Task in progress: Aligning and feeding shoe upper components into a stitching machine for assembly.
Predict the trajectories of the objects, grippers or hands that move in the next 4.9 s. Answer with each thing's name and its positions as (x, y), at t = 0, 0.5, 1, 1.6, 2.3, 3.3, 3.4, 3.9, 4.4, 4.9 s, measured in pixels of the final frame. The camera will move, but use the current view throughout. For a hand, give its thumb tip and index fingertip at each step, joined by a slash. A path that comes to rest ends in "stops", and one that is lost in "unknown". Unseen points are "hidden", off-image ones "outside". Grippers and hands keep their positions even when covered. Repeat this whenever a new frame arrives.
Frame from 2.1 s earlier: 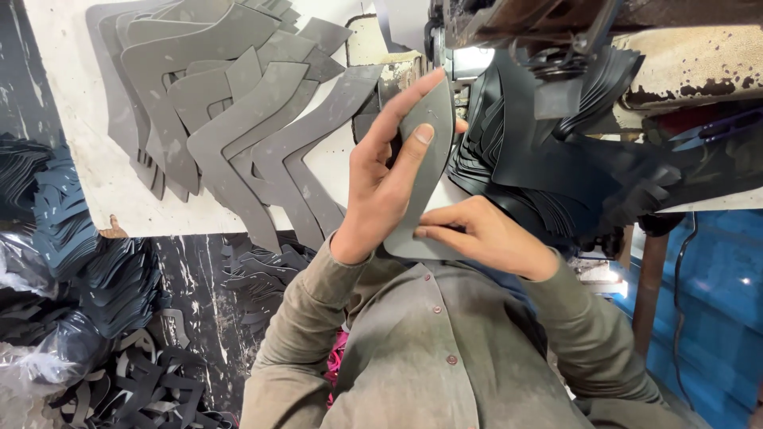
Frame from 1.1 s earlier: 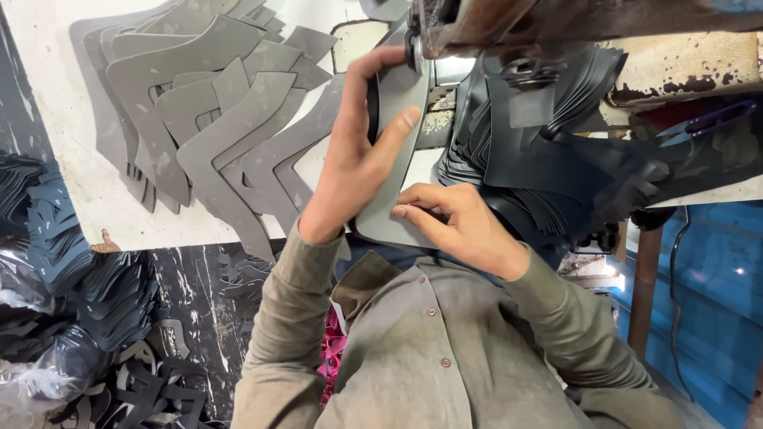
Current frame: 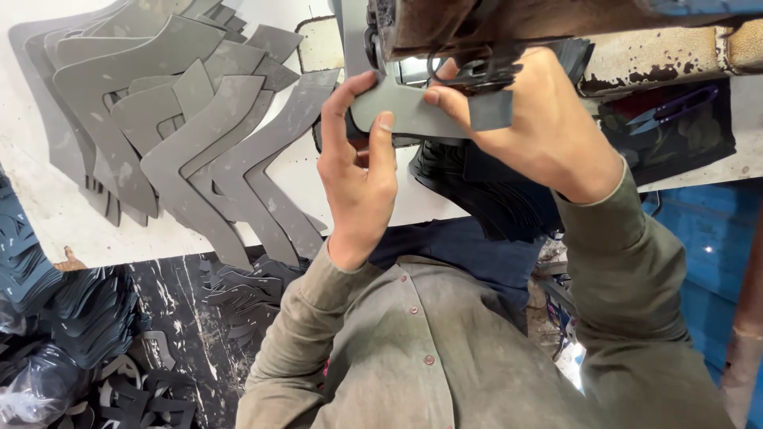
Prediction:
grey curved shoe piece with black layer: (393, 105) (388, 105) (380, 101) (366, 76) (348, 15) hidden hidden hidden hidden hidden
grey curved shoe piece: (231, 170) (231, 170) (231, 170) (231, 170) (231, 170) (334, 164) (341, 174) (390, 194) (379, 174) (378, 167)
black curved shoe piece: hidden hidden hidden hidden (522, 149) (338, 224) (312, 166) (415, 170) (383, 143) (349, 115)
left hand: (385, 118)/(363, 79) (362, 55)/(359, 24) (373, 101)/(360, 58) (369, 90)/(361, 54) (316, 80)/(295, 31) (313, 212)/(324, 211) (320, 205)/(333, 195) (377, 155)/(382, 108) (373, 116)/(372, 87) (387, 103)/(373, 66)
right hand: (433, 99)/(449, 86) (405, 133)/(404, 130) (403, 129)/(399, 130) (399, 104)/(393, 101) (498, 154)/(516, 135) (345, 224)/(345, 216) (361, 229)/(358, 223) (400, 251)/(396, 246) (374, 235)/(373, 233) (389, 210)/(385, 203)

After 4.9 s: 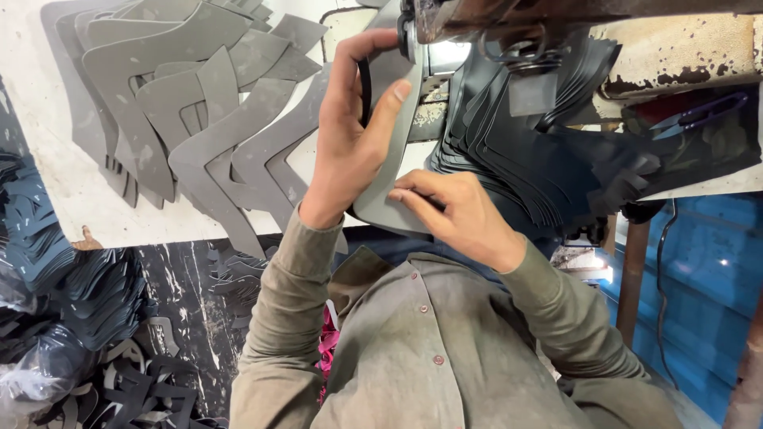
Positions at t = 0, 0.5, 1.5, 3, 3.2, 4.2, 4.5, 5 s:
grey curved shoe piece: (391, 155) (406, 140) (418, 99) (361, 25) hidden hidden hidden hidden
grey curved shoe piece: (252, 161) (252, 161) (252, 161) (252, 161) (252, 161) (377, 170) (410, 199) (399, 161)
black curved shoe piece: (364, 101) (364, 67) hidden hidden hidden hidden hidden hidden
black curved shoe piece: hidden hidden hidden hidden (520, 145) (351, 213) (392, 269) (380, 190)
left hand: (404, 88)/(393, 50) (398, 125)/(386, 85) (388, 48)/(383, 3) (377, 41)/(367, 13) (342, 113)/(317, 63) (352, 182)/(368, 165) (395, 148)/(418, 110) (396, 114)/(399, 73)
right hand: (400, 198)/(396, 192) (426, 156)/(423, 152) (434, 111)/(437, 106) (503, 105)/(491, 95) (535, 145)/(552, 138) (407, 225)/(401, 217) (431, 264)/(426, 257) (381, 230)/(384, 233)

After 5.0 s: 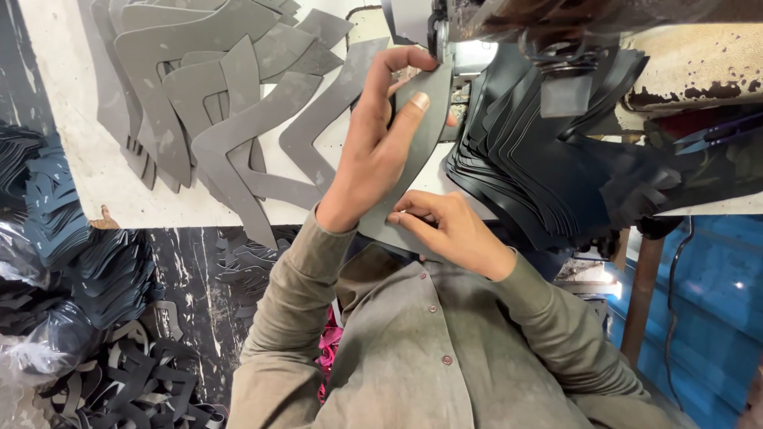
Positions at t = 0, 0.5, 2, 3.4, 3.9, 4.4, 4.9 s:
grey curved shoe piece: (415, 155) (409, 156) (438, 97) (392, 18) (394, 10) hidden hidden
grey curved shoe piece: (296, 143) (296, 143) (296, 143) (296, 143) (315, 123) (303, 141) (363, 163)
black curved shoe piece: (396, 179) (389, 95) hidden hidden hidden hidden hidden
black curved shoe piece: hidden hidden hidden hidden (560, 145) (537, 151) (366, 213)
left hand: (420, 101)/(426, 62) (434, 94)/(420, 48) (412, 48)/(414, 21) (419, 24)/(417, 14) (323, 137)/(294, 102) (306, 151)/(291, 132) (353, 195)/(355, 181)
right hand: (395, 219)/(396, 222) (416, 196)/(410, 190) (464, 107)/(475, 101) (502, 90)/(490, 84) (565, 142)/(580, 139) (560, 156)/(561, 163) (381, 204)/(371, 191)

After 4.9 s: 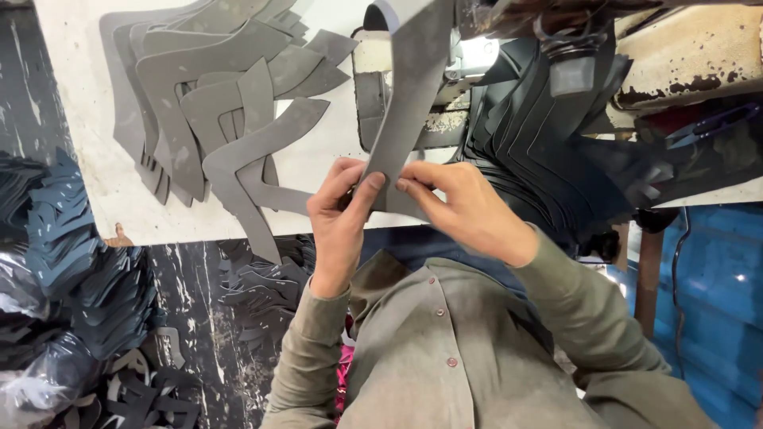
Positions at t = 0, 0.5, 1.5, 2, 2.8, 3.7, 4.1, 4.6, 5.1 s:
grey curved shoe piece: (393, 143) (420, 201) (418, 157) (436, 140) (459, 87) (460, 94) (443, 107) (434, 89) (424, 56)
black curved shoe piece: (391, 197) (410, 241) (398, 87) (410, 84) (469, 114) (429, 41) (414, 84) (410, 92) hidden
left hand: (379, 180)/(380, 167) (391, 144)/(426, 130) (427, 76)/(423, 66) (443, 76)/(433, 42) (446, 93)/(428, 56) (441, 44)/(444, 13) (439, 61)/(437, 27) (434, 99)/(432, 57) (442, 55)/(439, 30)
right hand: (406, 188)/(394, 177) (452, 234)/(443, 230) (422, 200)/(418, 199) (455, 161)/(449, 159) (497, 72)/(508, 59) (485, 96)/(483, 95) (462, 120)/(460, 121) (464, 97)/(455, 102) (469, 80)/(459, 81)

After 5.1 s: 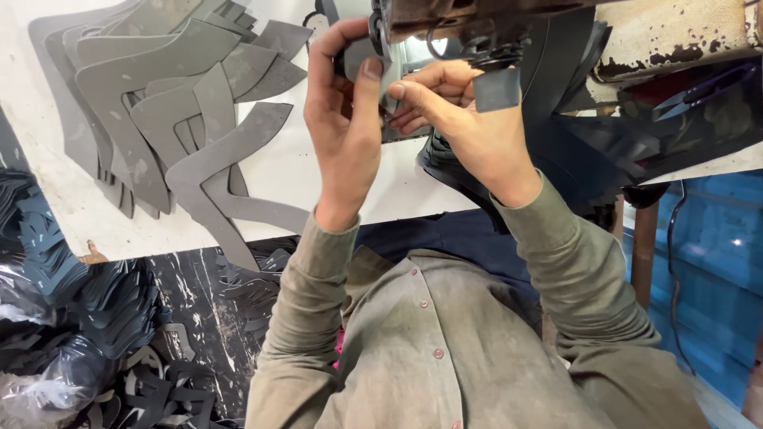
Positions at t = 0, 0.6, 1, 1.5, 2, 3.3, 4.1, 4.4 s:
grey curved shoe piece: (364, 60) (347, 33) (347, 33) (347, 33) (347, 33) hidden hidden hidden
grey curved shoe piece: (184, 178) (184, 178) (206, 191) (350, 166) (385, 194) (382, 156) (400, 97) (400, 105)
black curved shoe piece: hidden (539, 133) (544, 132) (357, 218) (365, 256) (349, 102) (405, 122) (358, 48)
left hand: (375, 63)/(367, 36) (323, 84)/(297, 35) (206, 201)/(186, 181) (344, 193)/(353, 183) (376, 143)/(382, 89) (382, 88)/(364, 56) (391, 102)/(370, 66) (372, 57)/(357, 6)
right hand: (406, 89)/(398, 89) (526, 139)/(562, 118) (564, 127)/(568, 127) (369, 208)/(370, 203) (406, 244)/(400, 236) (411, 169)/(406, 166) (443, 88)/(454, 79) (421, 122)/(420, 120)

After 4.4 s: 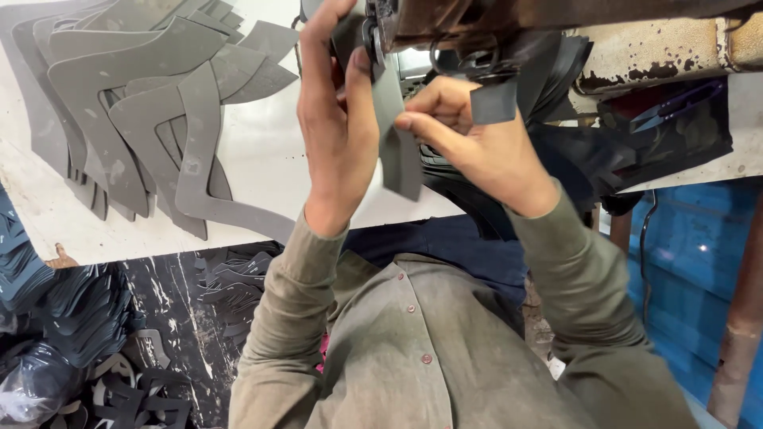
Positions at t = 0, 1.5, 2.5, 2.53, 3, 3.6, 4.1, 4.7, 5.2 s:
grey curved shoe piece: (387, 107) (324, 33) (308, 51) (308, 51) (308, 51) (308, 51) (308, 51) (308, 51) hidden
grey curved shoe piece: (193, 201) (193, 201) (275, 207) (294, 207) (366, 235) (364, 204) (358, 188) (361, 176) (366, 169)
black curved shoe piece: hidden hidden (414, 170) (391, 177) (350, 247) (351, 271) (380, 179) (371, 181) (338, 109)
left hand: (360, 57)/(345, 4) (351, 41)/(345, 16) (260, 207)/(267, 200) (276, 210)/(282, 201) (315, 165)/(355, 142) (346, 151)/(354, 111) (354, 134)/(359, 110) (360, 106)/(356, 78) (375, 101)/(361, 64)
right hand: (408, 124)/(407, 122) (451, 105)/(443, 91) (438, 183)/(431, 181) (418, 193)/(412, 192) (402, 260)/(407, 255) (388, 245)/(382, 235) (361, 238)/(360, 237) (362, 231)/(360, 227) (383, 206)/(382, 201)

